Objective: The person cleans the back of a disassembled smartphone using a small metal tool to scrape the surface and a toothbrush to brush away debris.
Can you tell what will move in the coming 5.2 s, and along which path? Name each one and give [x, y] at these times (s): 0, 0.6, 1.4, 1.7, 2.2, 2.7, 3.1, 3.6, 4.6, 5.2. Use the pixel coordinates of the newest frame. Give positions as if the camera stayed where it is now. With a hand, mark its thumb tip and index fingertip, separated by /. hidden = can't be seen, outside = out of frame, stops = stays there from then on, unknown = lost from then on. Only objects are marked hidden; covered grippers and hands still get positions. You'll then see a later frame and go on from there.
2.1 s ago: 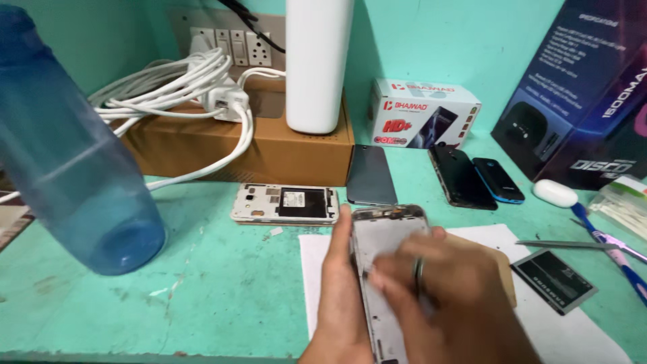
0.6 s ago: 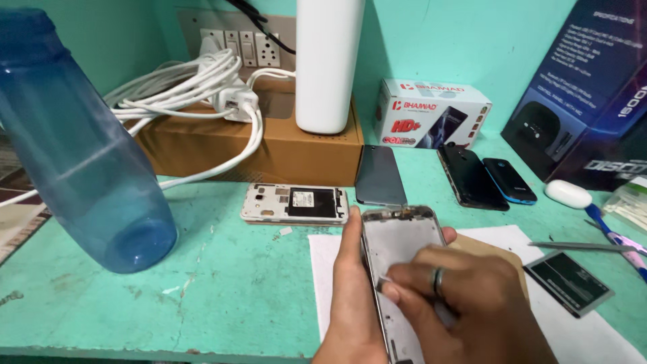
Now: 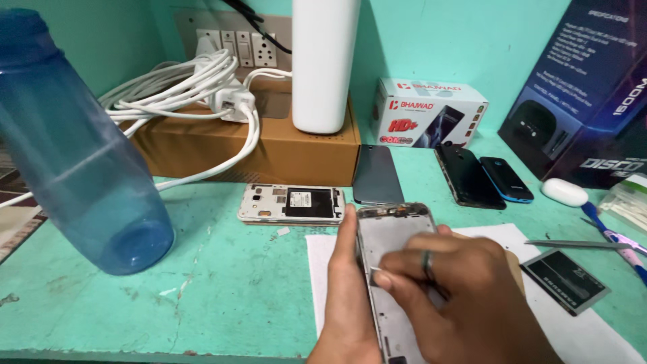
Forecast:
small metal blade: [373, 275] [371, 243] [376, 278] [373, 258] [373, 260] [379, 277] [377, 261] [377, 267] [371, 272] [372, 287]
left hand: [349, 212]/[414, 217] [351, 214]/[395, 212] [352, 212]/[418, 222] [350, 215]/[398, 215] [351, 212]/[411, 214] [353, 211]/[415, 216] [353, 213]/[405, 215] [355, 212]/[402, 212] [346, 213]/[412, 221] [352, 208]/[427, 225]
right hand: [391, 282]/[394, 278] [384, 249]/[385, 243] [390, 286]/[393, 278] [386, 261]/[386, 256] [386, 271]/[386, 263] [389, 287]/[393, 281] [391, 270]/[392, 266] [393, 277]/[395, 279] [384, 280]/[392, 285] [378, 286]/[380, 286]

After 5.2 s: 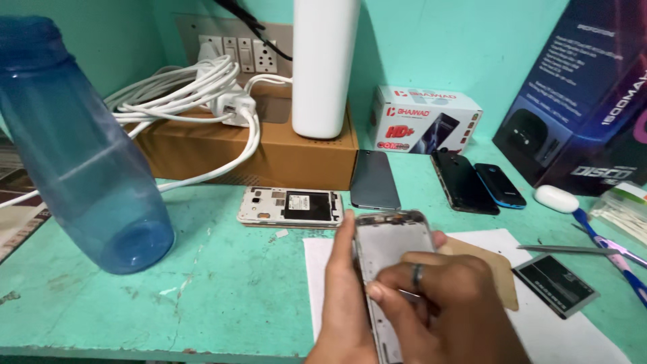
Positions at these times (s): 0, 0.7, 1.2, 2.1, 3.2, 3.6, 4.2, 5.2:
small metal blade: [369, 287] [367, 258] [439, 224] [468, 229] [372, 246] [375, 236] [379, 287] [373, 293]
left hand: [350, 210]/[423, 227] [344, 220]/[391, 223] [344, 211]/[424, 229] [346, 215]/[423, 220] [346, 217]/[396, 218] [350, 214]/[396, 219] [346, 212]/[415, 215] [341, 211]/[419, 219]
right hand: [375, 286]/[376, 286] [381, 266]/[379, 268] [455, 230]/[445, 228] [477, 235]/[477, 236] [382, 251]/[384, 241] [386, 242]/[386, 234] [395, 291]/[395, 288] [385, 292]/[388, 298]

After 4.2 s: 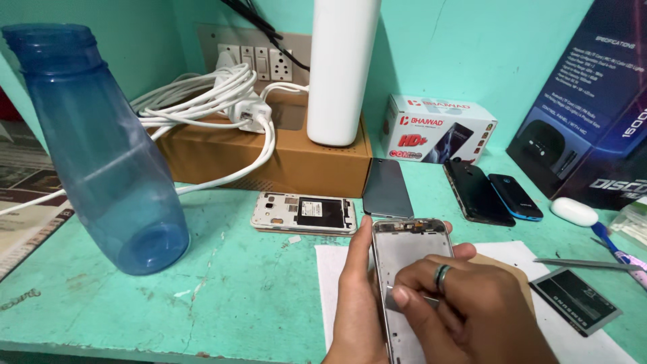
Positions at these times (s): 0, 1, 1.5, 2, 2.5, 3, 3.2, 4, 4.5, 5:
small metal blade: [393, 298] [387, 304] [383, 295] [383, 292] [386, 290] [384, 295] [388, 319] [386, 297] [385, 304] [385, 313]
left hand: [361, 221]/[431, 226] [356, 221]/[435, 231] [353, 216]/[431, 227] [353, 216]/[432, 228] [353, 218]/[427, 232] [354, 215]/[433, 230] [354, 226]/[424, 239] [353, 219]/[428, 232] stops
right hand: [410, 303]/[409, 300] [399, 303]/[402, 310] [396, 299]/[401, 302] [396, 291]/[399, 302] [401, 293]/[406, 304] [397, 296]/[403, 307] [392, 317]/[410, 331] [400, 298]/[405, 313] [397, 308]/[403, 311] [391, 310]/[397, 312]

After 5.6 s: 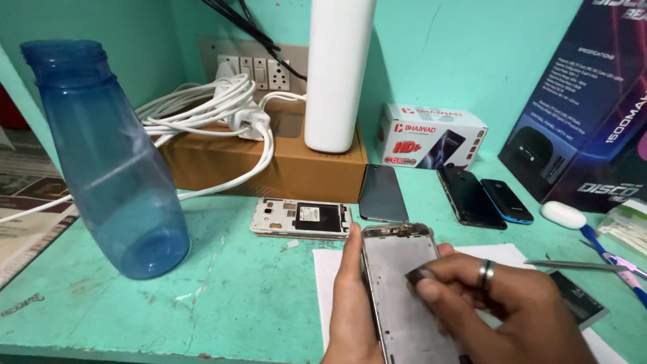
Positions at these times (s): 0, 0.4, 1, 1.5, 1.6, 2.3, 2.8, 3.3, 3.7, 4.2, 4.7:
small metal blade: [417, 277] [406, 293] [390, 319] [391, 320] [391, 320] [386, 324] [389, 338] [386, 338] [378, 310] [376, 303] [376, 292]
right hand: [429, 294]/[427, 284] [431, 327]/[412, 315] [402, 321]/[408, 319] [405, 321]/[409, 317] [405, 325]/[408, 318] [397, 316]/[399, 321] [397, 338]/[408, 342] [393, 332]/[400, 337] [393, 311]/[404, 322] [392, 308]/[398, 315] [394, 300]/[395, 309]

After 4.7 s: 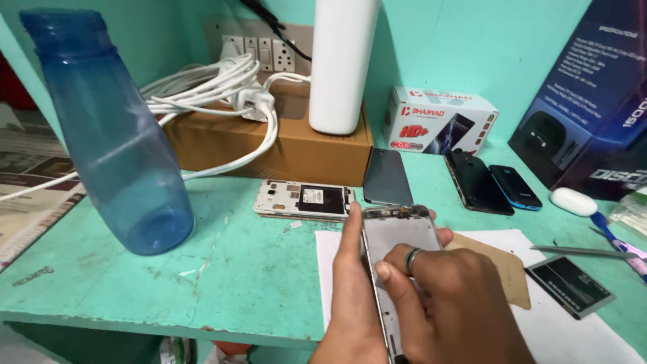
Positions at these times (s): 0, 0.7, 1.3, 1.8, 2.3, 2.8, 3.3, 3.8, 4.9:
small metal blade: [379, 274] [389, 323] [376, 288] [379, 290] [383, 295] [375, 287] [382, 300] [381, 293] [381, 303]
right hand: [398, 282]/[399, 291] [394, 315]/[403, 322] [393, 288]/[399, 303] [393, 290]/[399, 303] [399, 299]/[408, 314] [393, 293]/[401, 304] [398, 302]/[403, 311] [396, 297]/[405, 308] [393, 305]/[404, 317]

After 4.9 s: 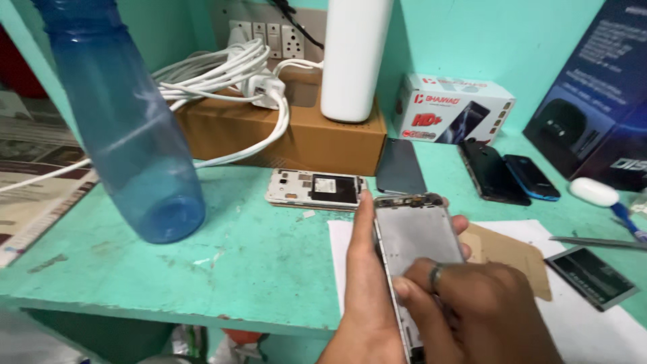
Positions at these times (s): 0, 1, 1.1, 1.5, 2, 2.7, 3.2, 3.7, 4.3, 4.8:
small metal blade: [397, 290] [402, 301] [400, 295] [404, 330] [400, 324] [393, 296] [393, 292] [392, 300] [399, 296] [397, 306]
right hand: [410, 292]/[421, 304] [407, 298]/[416, 311] [412, 289]/[420, 308] [409, 321]/[416, 329] [403, 314]/[414, 322] [406, 294]/[423, 315] [408, 293]/[422, 307] [408, 301]/[422, 313] [410, 297]/[423, 315] [414, 303]/[433, 325]

